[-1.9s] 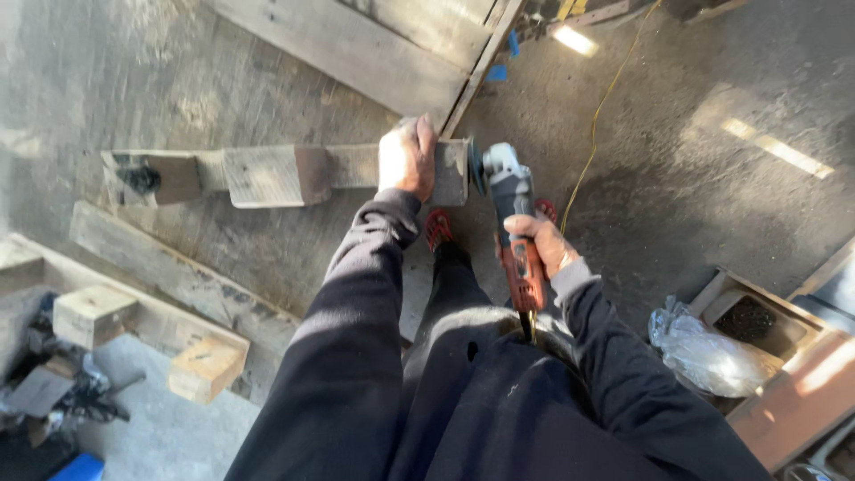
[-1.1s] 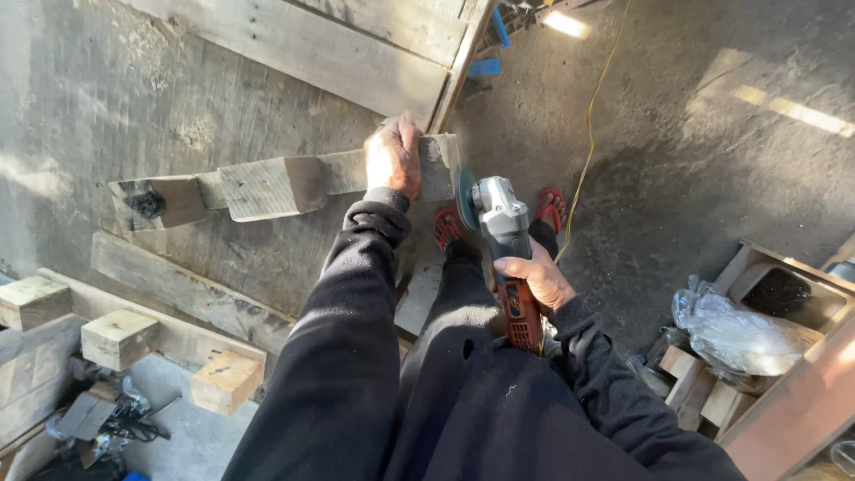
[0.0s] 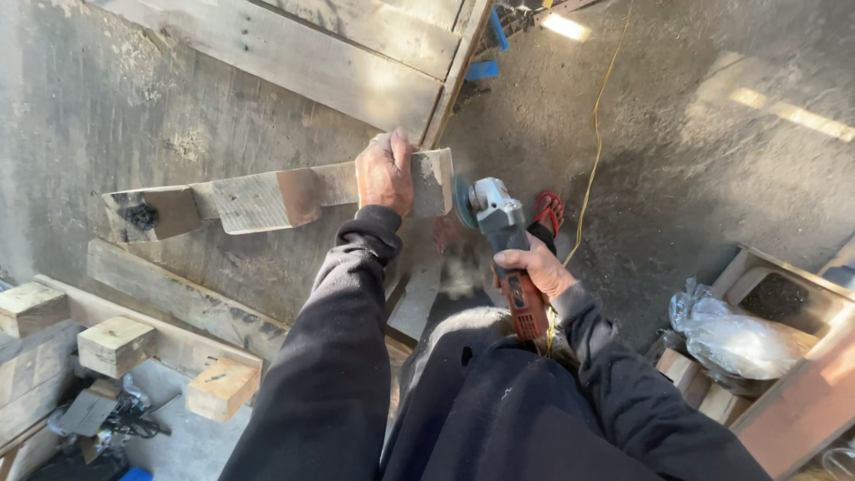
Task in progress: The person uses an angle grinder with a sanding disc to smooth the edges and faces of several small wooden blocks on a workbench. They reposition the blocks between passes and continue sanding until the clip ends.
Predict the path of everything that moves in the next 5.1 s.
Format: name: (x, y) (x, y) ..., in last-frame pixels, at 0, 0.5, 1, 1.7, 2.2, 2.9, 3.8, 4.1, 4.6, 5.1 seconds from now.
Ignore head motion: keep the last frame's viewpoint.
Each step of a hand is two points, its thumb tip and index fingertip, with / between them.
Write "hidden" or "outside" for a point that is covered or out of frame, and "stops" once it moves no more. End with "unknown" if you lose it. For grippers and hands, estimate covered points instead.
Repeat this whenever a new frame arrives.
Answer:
orange and black angle grinder: (508, 250) (506, 250) (500, 265) (505, 234) (518, 238) (511, 223) (551, 218) (563, 243) (537, 235) (572, 228)
gray three-block pallet piece with black stain: (272, 199) (274, 200) (287, 201) (280, 198) (276, 202) (272, 198) (254, 196) stops
left hand: (404, 120)/(408, 140) (401, 126)/(410, 146) (397, 138)/(404, 154) (398, 138)/(406, 157) (400, 131)/(411, 149) (397, 125)/(406, 141) (333, 136)/(337, 128) (241, 151)/(234, 145) (256, 149)/(259, 147) (247, 146)/(244, 142)
right hand: (495, 251)/(494, 241) (496, 257)/(489, 238) (492, 272)/(487, 246) (498, 239)/(491, 230) (512, 249)/(507, 234) (503, 239)/(498, 224) (536, 251)/(543, 202) (547, 288)/(566, 223) (524, 278)/(541, 207) (550, 264)/(564, 221)

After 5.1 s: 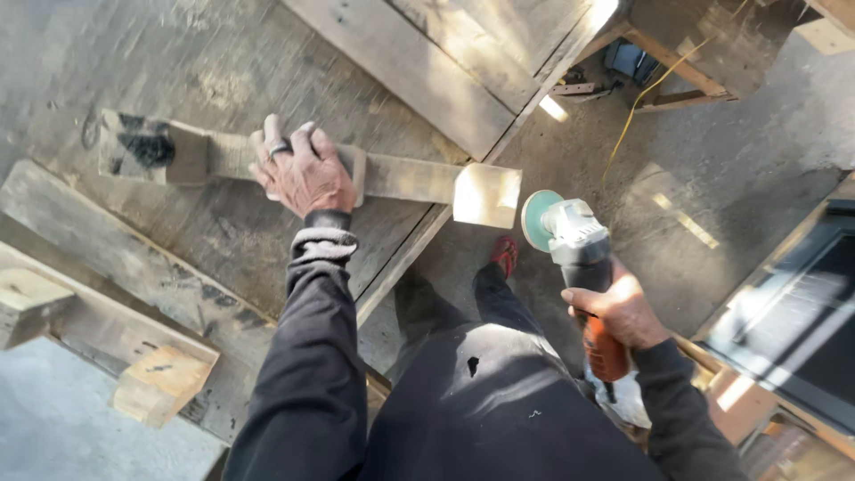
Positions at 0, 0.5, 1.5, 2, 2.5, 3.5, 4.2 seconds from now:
orange and black angle grinder: (585, 270) (529, 259) (536, 286) (515, 284) (526, 283) (549, 298) (522, 308)
gray three-block pallet piece with black stain: (307, 170) (331, 177) (320, 175) (317, 175) (280, 166) (387, 154) (380, 170)
left hand: (316, 123)/(309, 118) (459, 144)/(455, 163) (382, 199)/(369, 155) (354, 205)/(347, 126) (320, 201)/(292, 111) (504, 252)/(520, 152) (510, 193)/(501, 165)
right hand: (566, 295)/(574, 263) (531, 270)/(516, 252) (533, 290)/(520, 279) (509, 290)/(498, 289) (519, 280)/(509, 275) (543, 297)/(534, 286) (517, 322)/(509, 298)

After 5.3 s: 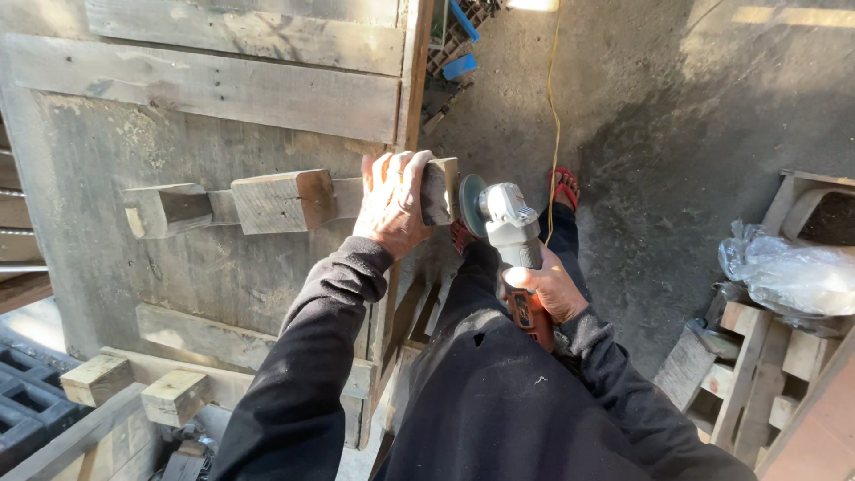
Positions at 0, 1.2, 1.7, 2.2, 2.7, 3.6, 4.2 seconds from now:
orange and black angle grinder: (516, 254) (509, 249) (510, 234) (511, 234) (513, 234) (512, 260) (504, 274)
left hand: (429, 227)/(425, 148) (409, 144)/(414, 156) (411, 143)/(414, 154) (411, 141)/(411, 152) (413, 141)/(410, 158) (415, 134)/(414, 152) (414, 134)/(415, 143)
right hand: (512, 271)/(503, 245) (502, 265)/(496, 241) (504, 252)/(493, 225) (504, 246)/(498, 230) (504, 240)/(497, 230) (503, 275)/(499, 252) (495, 291)/(495, 266)

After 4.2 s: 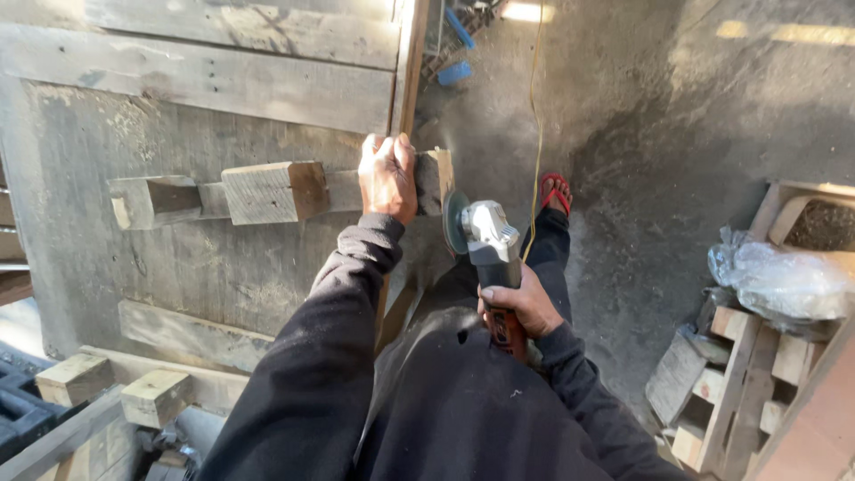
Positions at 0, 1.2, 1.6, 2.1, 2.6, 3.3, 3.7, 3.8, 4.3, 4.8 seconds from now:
orange and black angle grinder: (496, 270) (502, 246) (502, 235) (502, 248) (500, 259) (499, 262) (504, 238) (500, 231) (515, 249) (538, 259)
left hand: (406, 127)/(407, 137) (410, 132)/(408, 152) (408, 134)/(409, 147) (408, 133)/(410, 150) (408, 134)/(409, 149) (404, 138)/(408, 154) (405, 135)/(408, 150) (404, 134)/(406, 151) (350, 139)/(353, 113) (415, 216)/(392, 128)
right hand: (486, 287)/(486, 263) (491, 249)/(488, 241) (490, 240)/(485, 239) (489, 254)/(487, 244) (488, 272)/(488, 252) (488, 276)/(488, 255) (491, 246)/(489, 231) (491, 239)/(487, 226) (510, 270)/(502, 251) (519, 288)/(532, 253)

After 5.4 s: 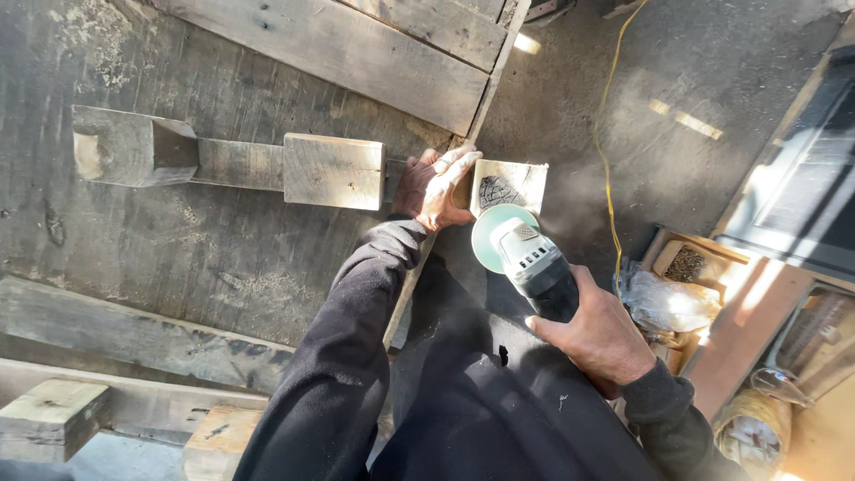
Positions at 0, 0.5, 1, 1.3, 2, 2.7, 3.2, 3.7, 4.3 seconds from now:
orange and black angle grinder: (548, 283) (550, 282) (571, 256) (567, 248) (550, 251) (585, 239) (590, 211) (592, 207) (551, 264)
left hand: (478, 219)/(485, 146) (479, 224)/(483, 149) (473, 222)/(485, 149) (475, 219)/(483, 148) (469, 187)/(488, 145) (474, 218)/(486, 147) stops
right hand: (534, 322)/(559, 277) (540, 323)/(568, 273) (558, 302)/(589, 252) (559, 294)/(587, 232) (542, 298)/(561, 240) (579, 287)/(605, 230) (578, 255)/(599, 190) (593, 256)/(618, 197) (553, 310)/(566, 248)

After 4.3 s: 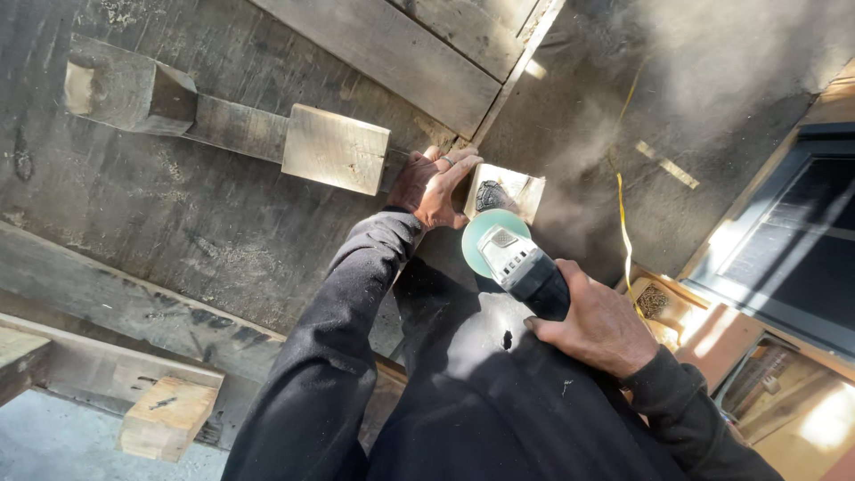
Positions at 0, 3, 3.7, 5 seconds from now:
orange and black angle grinder: (534, 281) (529, 178) (640, 118) outside
gray three-block pallet piece with black stain: (333, 148) outside outside outside
left hand: (472, 222)/(485, 152) (16, 323)/outside (377, 49)/outside outside
right hand: (531, 325)/(550, 268) (490, 198)/(500, 184) (620, 126)/(611, 131) outside

